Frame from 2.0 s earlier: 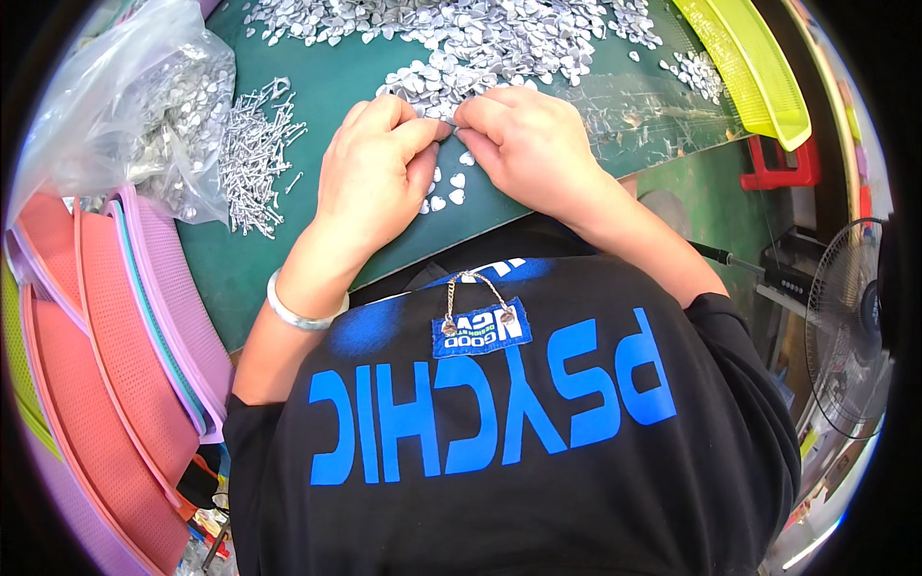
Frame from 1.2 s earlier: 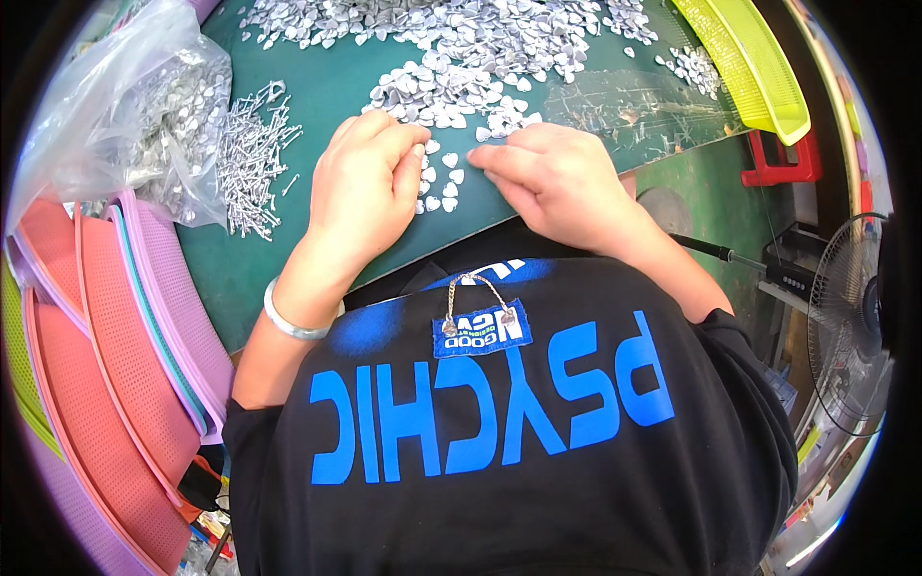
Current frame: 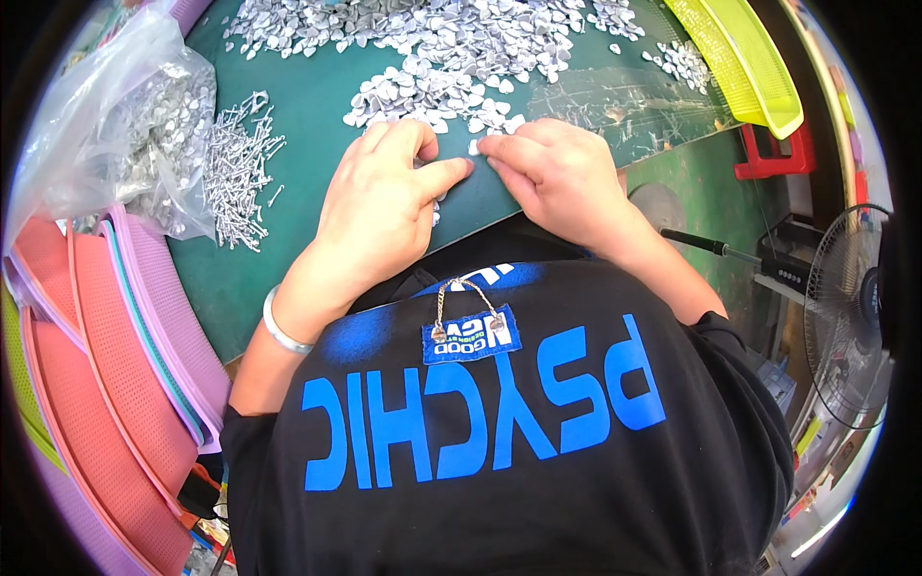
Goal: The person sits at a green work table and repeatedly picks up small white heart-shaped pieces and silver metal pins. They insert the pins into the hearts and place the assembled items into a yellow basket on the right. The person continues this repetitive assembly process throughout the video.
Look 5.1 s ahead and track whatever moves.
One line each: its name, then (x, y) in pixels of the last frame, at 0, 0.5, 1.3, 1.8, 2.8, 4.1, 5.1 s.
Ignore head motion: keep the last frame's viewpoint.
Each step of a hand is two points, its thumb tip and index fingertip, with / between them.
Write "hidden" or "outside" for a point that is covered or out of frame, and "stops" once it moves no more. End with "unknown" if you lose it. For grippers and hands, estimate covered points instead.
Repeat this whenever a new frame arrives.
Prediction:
small white heart piece: (474, 147) (471, 155) (472, 165) (473, 171) hidden hidden hidden
left hand: (420, 184)/(463, 166) (382, 173)/(416, 153) (376, 174)/(408, 157) (395, 182)/(437, 157) (420, 166)/(464, 137) (466, 145)/(478, 133) (282, 116)/(296, 114)
right hand: (495, 161)/(490, 149) (479, 164)/(481, 151) (456, 176)/(468, 174) (659, 56)/(661, 50) (508, 134)/(512, 121) (506, 122)/(495, 110) (558, 74)/(561, 70)

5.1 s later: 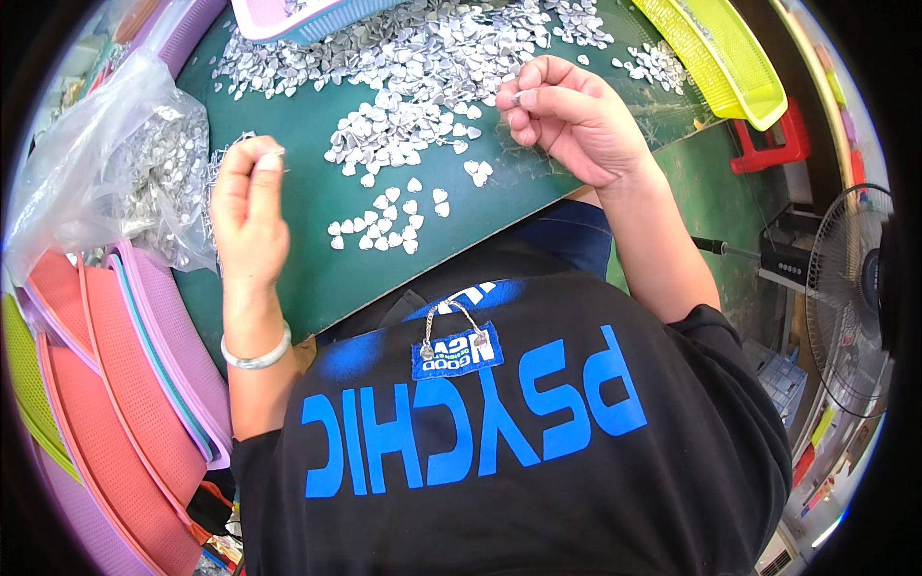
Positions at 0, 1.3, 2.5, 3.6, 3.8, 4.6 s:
small white heart piece: hidden hidden hidden (476, 142) (478, 145) (465, 163)
left hand: (268, 156)/(281, 154) (400, 199)/(422, 172) (418, 188)/(447, 160) (386, 146)/(388, 143) (351, 151)/(350, 151) (247, 178)/(247, 168)
right hand: (521, 95)/(524, 91) (496, 174)/(498, 164) (490, 178)/(479, 163) (490, 137)/(481, 129) (486, 145)/(483, 137) (476, 164)/(469, 156)

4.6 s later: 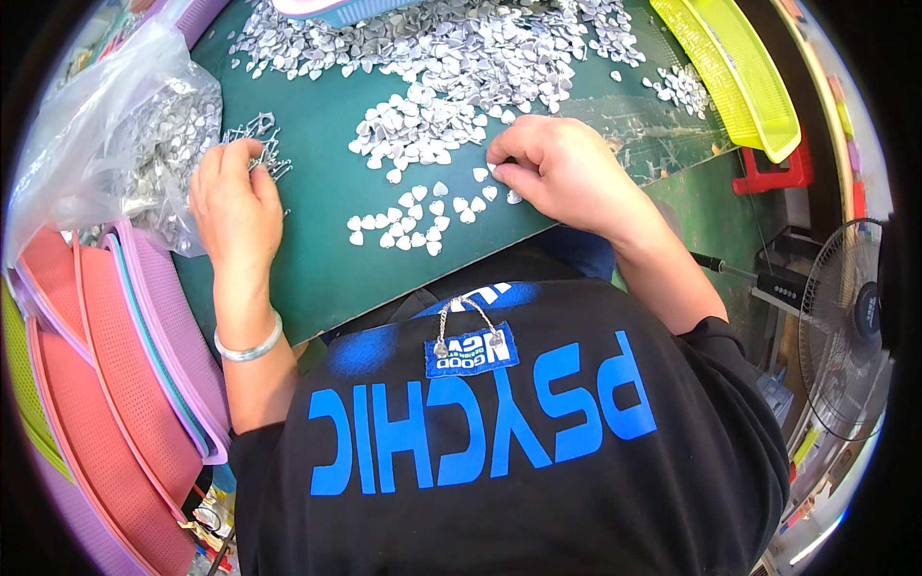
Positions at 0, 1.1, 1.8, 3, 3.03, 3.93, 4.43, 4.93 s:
small white heart piece: (491, 167) (489, 149) (488, 147) hidden hidden hidden hidden hidden
left hand: (260, 162)/(261, 152) (401, 105)/(404, 104) (307, 138)/(313, 118) (447, 155)/(452, 136) (446, 155)/(451, 136) (451, 152)/(443, 146) (438, 156)/(435, 151) (431, 191)/(435, 182)
right hand: (503, 169)/(495, 160) (504, 153)/(494, 147) (497, 142)/(498, 140) (471, 151)/(478, 146) (472, 152)/(478, 146) (482, 162)/(472, 151) (488, 145)/(492, 146) (465, 155)/(459, 145)

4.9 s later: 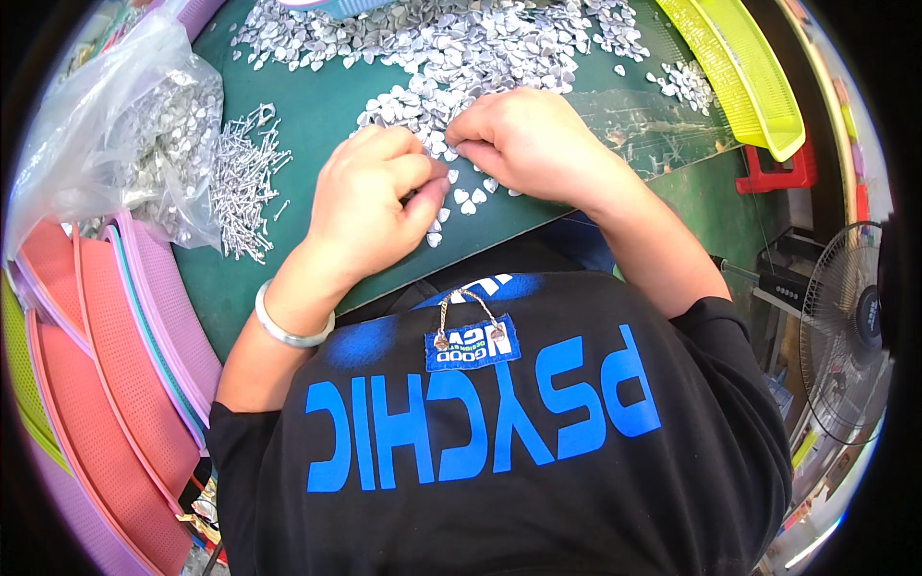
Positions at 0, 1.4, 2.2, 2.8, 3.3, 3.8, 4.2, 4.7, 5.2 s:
left hand: (432, 182)/(436, 173) (400, 174)/(415, 162) (393, 174)/(409, 165) (387, 182)/(428, 158) (375, 173)/(416, 143) (384, 187)/(430, 157) (395, 179)/(438, 146) stops
right hand: (466, 147)/(461, 137) (472, 143)/(467, 138) (595, 76)/(597, 75) outside outside (555, 142)/(523, 121) (552, 144)/(516, 118) (516, 178)/(486, 158) (519, 118)/(521, 111)

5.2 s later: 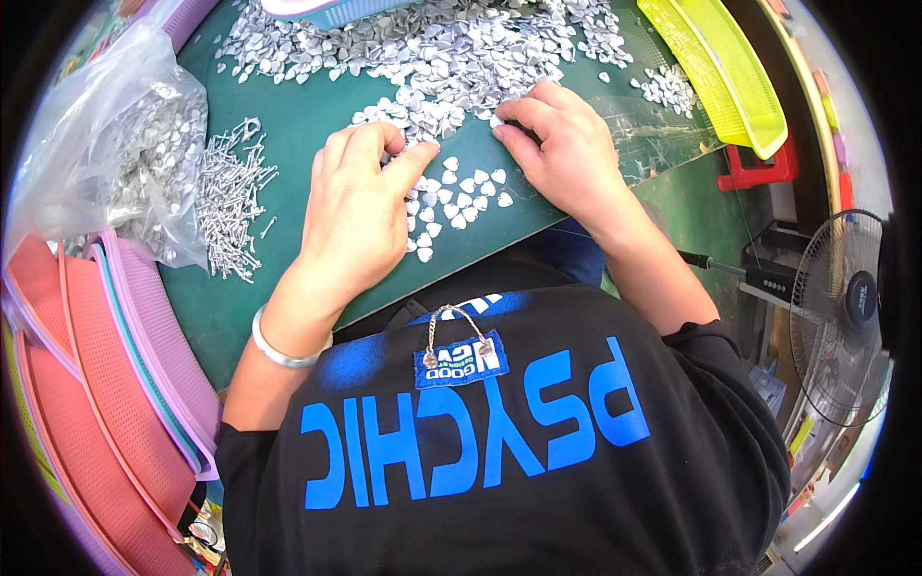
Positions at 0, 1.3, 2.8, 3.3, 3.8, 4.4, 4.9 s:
left hand: (388, 189)/(428, 152) (400, 185)/(443, 156) (265, 137)/(265, 123) (388, 157)/(415, 137) (385, 160)/(404, 144) (409, 153)/(427, 133) (371, 87)/(388, 101)
right hand: (505, 127)/(507, 120) (485, 139)/(478, 133) (486, 77)/(464, 75) (468, 134)/(455, 130) (477, 118)/(470, 119) (478, 54)/(475, 50) (382, 81)/(385, 77)

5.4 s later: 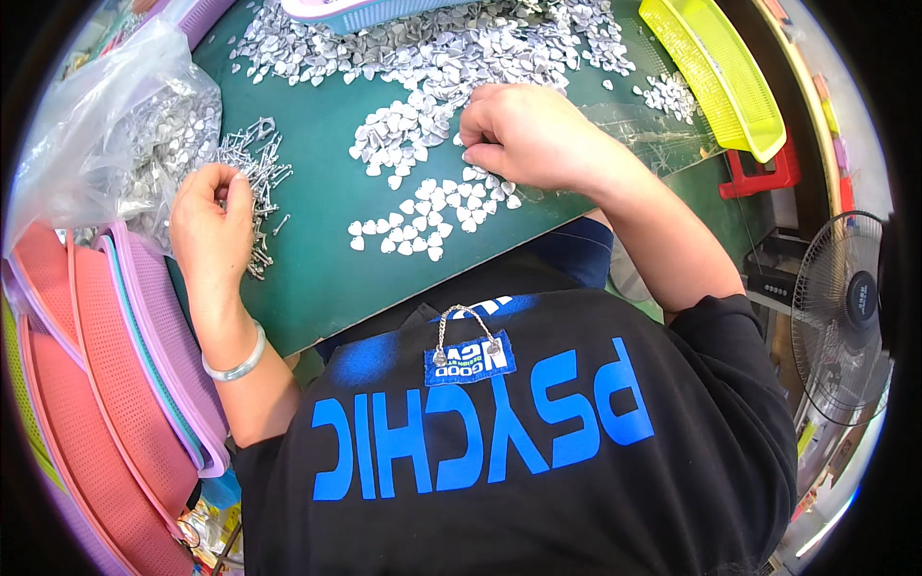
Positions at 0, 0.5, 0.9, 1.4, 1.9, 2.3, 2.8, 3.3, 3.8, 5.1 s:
left hand: (238, 172)/(234, 172) (290, 180)/(296, 161) (369, 200)/(402, 170) (406, 156)/(413, 141) (427, 141)/(428, 133) (430, 153)/(432, 143) (419, 161)/(436, 153) (401, 150)/(419, 138) (393, 142)/(408, 126) (434, 144)/(434, 136)
right hand: (477, 147)/(480, 144) (482, 126)/(475, 118) (457, 146)/(448, 142) (470, 139)/(465, 139) (471, 130)/(463, 126) (482, 141)/(471, 141) (460, 126)/(461, 123) (474, 115)/(467, 115) (449, 132)/(449, 127) (478, 122)/(472, 122)

